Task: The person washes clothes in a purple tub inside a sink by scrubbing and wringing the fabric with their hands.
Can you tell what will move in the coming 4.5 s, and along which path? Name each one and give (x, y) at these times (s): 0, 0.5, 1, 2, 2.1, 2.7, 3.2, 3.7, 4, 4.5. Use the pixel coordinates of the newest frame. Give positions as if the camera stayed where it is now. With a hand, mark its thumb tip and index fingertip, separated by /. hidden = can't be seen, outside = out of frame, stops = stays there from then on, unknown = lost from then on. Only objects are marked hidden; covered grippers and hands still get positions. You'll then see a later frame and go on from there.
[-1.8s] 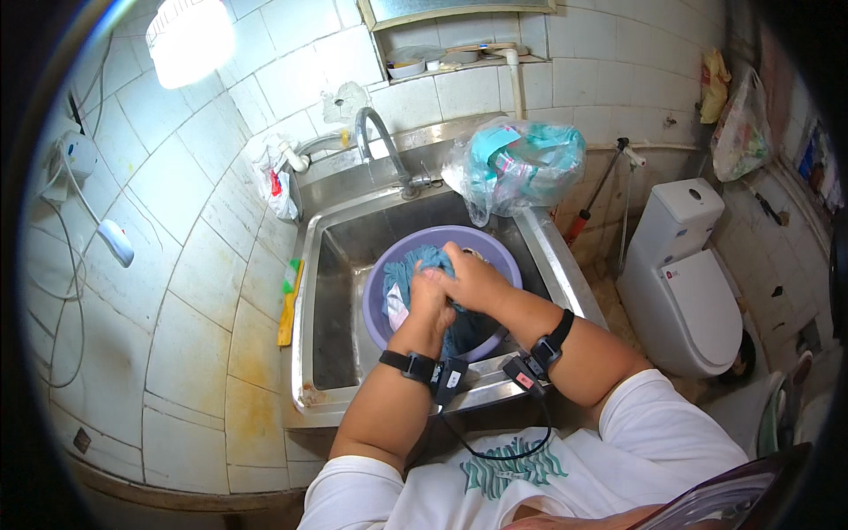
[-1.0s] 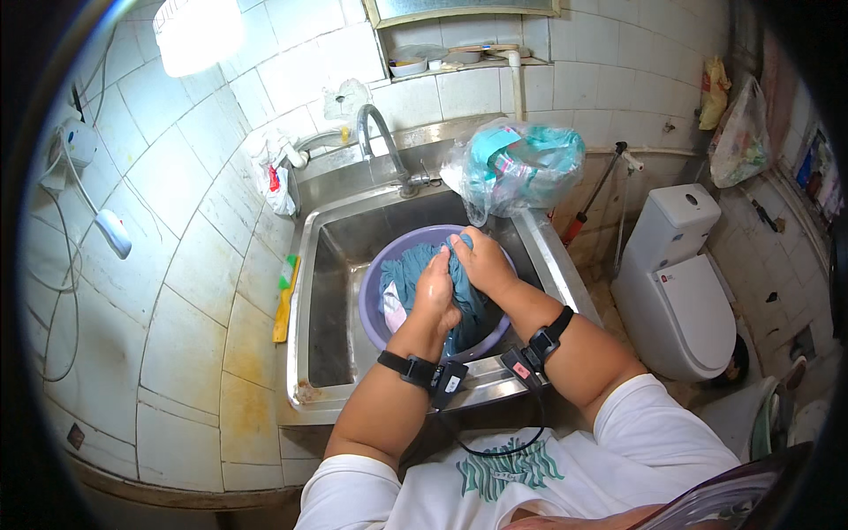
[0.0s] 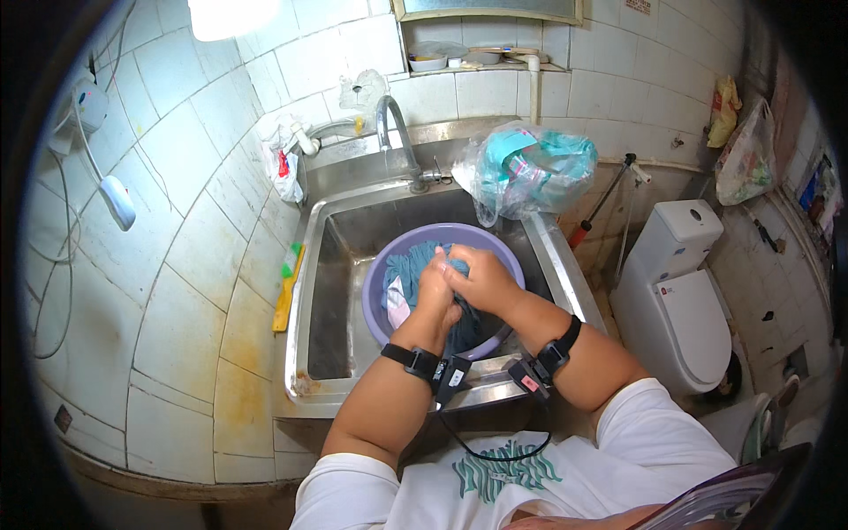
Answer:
blue-teal garment: (435, 278) (429, 274) (436, 275) (454, 281) (457, 281) (460, 275) (461, 274) (447, 276) (460, 269) (478, 274)
left hand: (440, 247)/(459, 252) (428, 253)/(446, 254) (435, 251)/(454, 260) (456, 245)/(468, 252) (456, 247)/(463, 251) (435, 234)/(447, 227) (446, 238)/(455, 233) (454, 239)/(457, 238) (467, 232)/(465, 230) (448, 278)/(439, 258)
right hand: (443, 268)/(450, 262) (432, 276)/(437, 265) (441, 262)/(448, 259) (463, 241)/(473, 244) (467, 236)/(473, 240) (462, 258)/(463, 258) (484, 242)/(487, 247) (492, 236)/(493, 237) (511, 227)/(498, 220) (535, 206)/(520, 202)

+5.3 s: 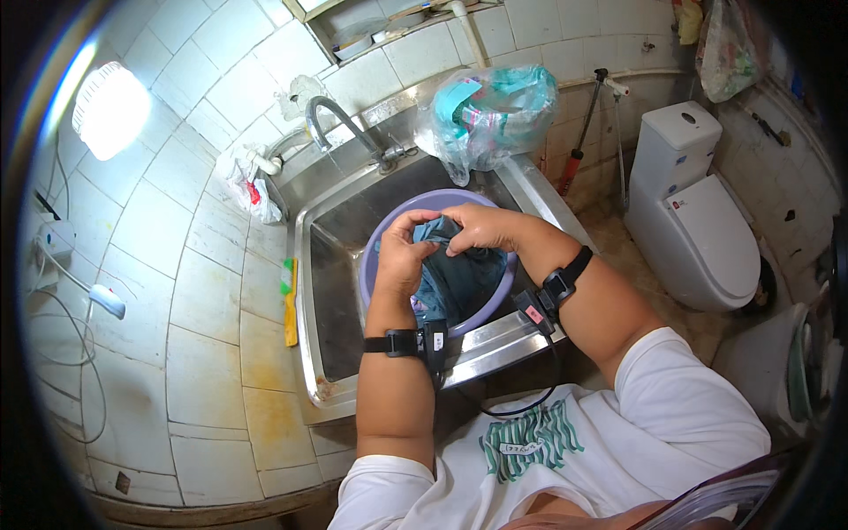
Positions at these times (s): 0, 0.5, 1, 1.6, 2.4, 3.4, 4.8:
blue-teal garment: (450, 265) (454, 240) (438, 255) (437, 261) (434, 250) (419, 248) (429, 248)
left hand: (435, 247)/(434, 215) (440, 277)/(422, 275) (431, 270)/(430, 259) (461, 310)/(456, 309) (395, 214)/(401, 209) (418, 225)/(441, 220) (426, 220)/(454, 219)
right hand: (454, 245)/(430, 231) (479, 164)/(475, 153) (485, 255)/(473, 241) (485, 290)/(491, 283) (441, 236)/(437, 234) (415, 242)/(424, 226) (430, 211)/(445, 215)

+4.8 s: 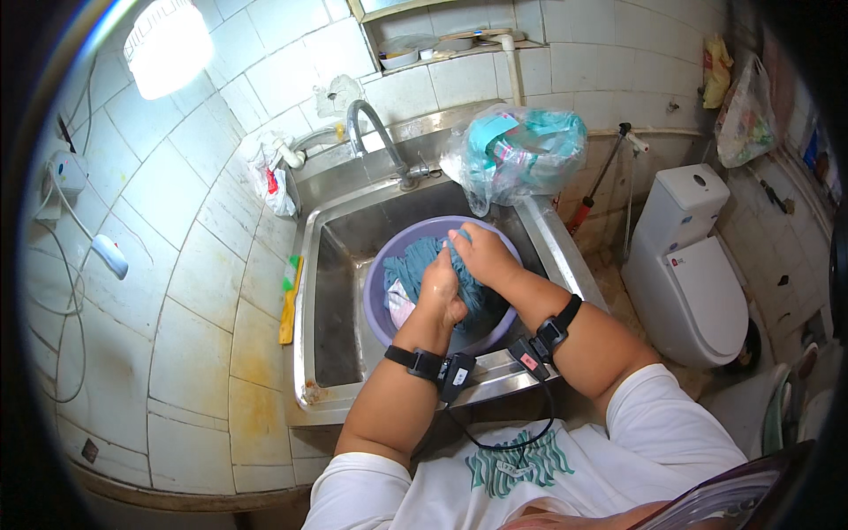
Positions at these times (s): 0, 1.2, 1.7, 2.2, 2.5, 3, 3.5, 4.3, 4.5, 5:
blue-teal garment: (443, 270) (446, 269) (448, 269) (447, 269) (424, 273) (427, 268) (430, 266) (452, 267) (463, 270) (481, 255)
left hand: (444, 243)/(470, 247) (445, 241)/(468, 246) (458, 240)/(480, 249) (453, 241)/(476, 245) (420, 246)/(450, 249) (430, 240)/(462, 244) (437, 247)/(462, 247) (446, 237)/(473, 239) (454, 237)/(480, 248) (474, 281)/(475, 279)
right hand: (451, 235)/(464, 241) (453, 239)/(459, 235) (461, 231)/(469, 230) (456, 233)/(464, 240) (420, 283)/(429, 272) (432, 274)/(440, 264) (434, 262)/(443, 254) (450, 231)/(458, 230) (469, 209)/(471, 221) (528, 176)/(514, 181)

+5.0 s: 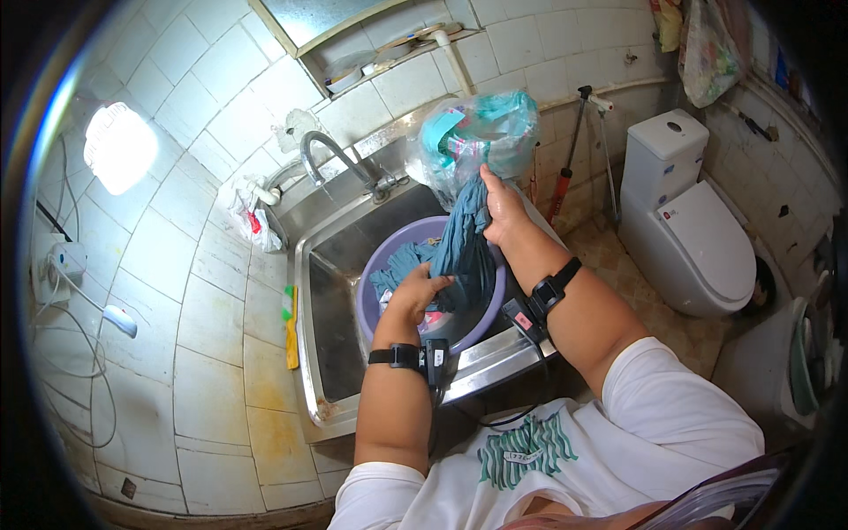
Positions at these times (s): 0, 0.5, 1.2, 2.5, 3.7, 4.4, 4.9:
blue-teal garment: (454, 252) (431, 251) (430, 272) (433, 280) (431, 273) (406, 273) (437, 271)
left hand: (454, 278)/(455, 275) (355, 249)/(367, 239) (444, 304)/(456, 294) (437, 266)/(443, 272) (410, 244)/(432, 246) (392, 252)/(420, 246) (414, 243)/(444, 243)
right hand: (482, 164)/(470, 172) (484, 165)/(470, 173) (467, 294)/(464, 284) (479, 313)/(473, 295) (419, 249)/(428, 240) (397, 281)/(414, 265) (429, 215)/(431, 222)

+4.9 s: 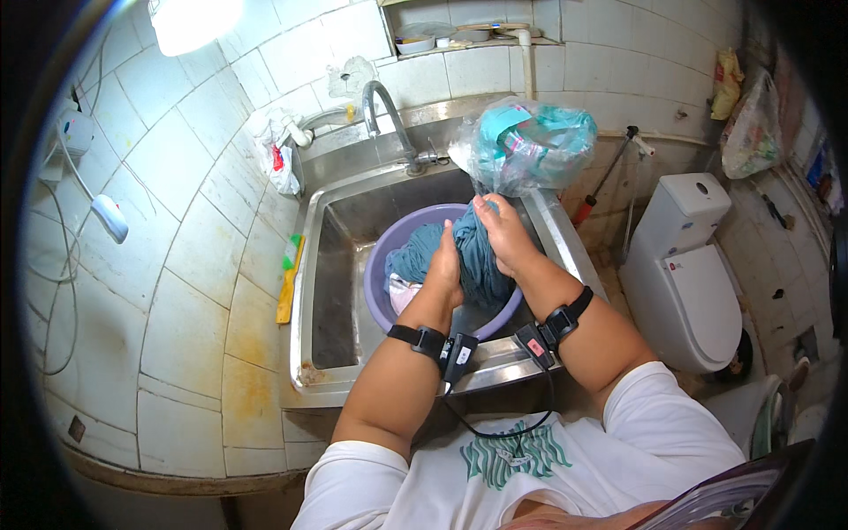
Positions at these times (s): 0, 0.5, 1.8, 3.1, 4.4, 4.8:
blue-teal garment: (464, 257) (434, 253) (456, 256) (437, 253) (466, 244) (457, 268)
left hand: (448, 223)/(474, 233) (433, 224)/(458, 225) (456, 226)/(481, 229) (448, 231)/(470, 236) (417, 214)/(420, 213) (457, 274)/(461, 263)
right hand: (476, 200)/(473, 207) (437, 249)/(446, 240) (461, 214)/(471, 217) (442, 244)/(453, 239) (529, 169)/(521, 174) (476, 289)/(463, 264)

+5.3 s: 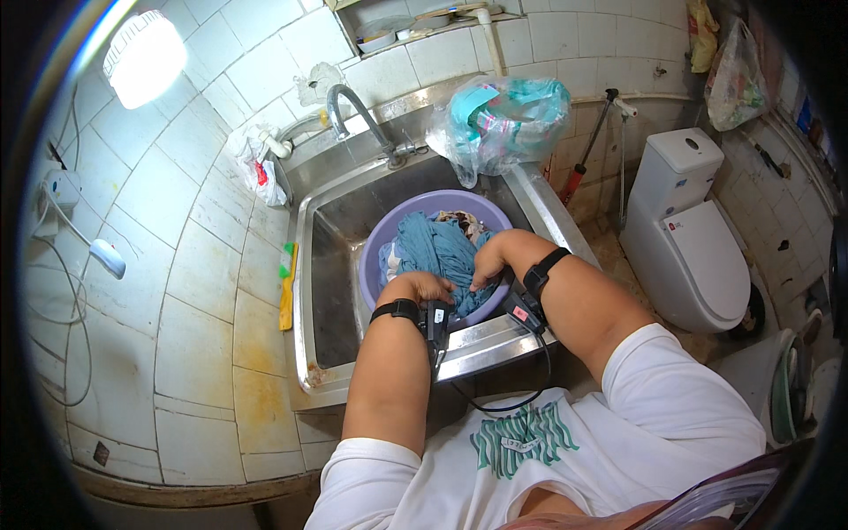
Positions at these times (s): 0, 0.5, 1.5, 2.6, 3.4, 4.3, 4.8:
blue-teal garment: (439, 257) (447, 254) (413, 240) (426, 241) (450, 250) (452, 232) (453, 277)
left hand: (452, 305)/(455, 292) (438, 240)/(445, 248) (419, 217)/(437, 210) (412, 216)/(439, 216) (421, 215)/(439, 218) (401, 232)/(396, 227) (440, 280)/(444, 273)
right hand: (475, 294)/(488, 288) (479, 306)/(484, 288) (412, 250)/(419, 222) (417, 233)/(434, 228) (431, 210)/(443, 203) (475, 173)/(476, 164) (469, 283)/(452, 269)

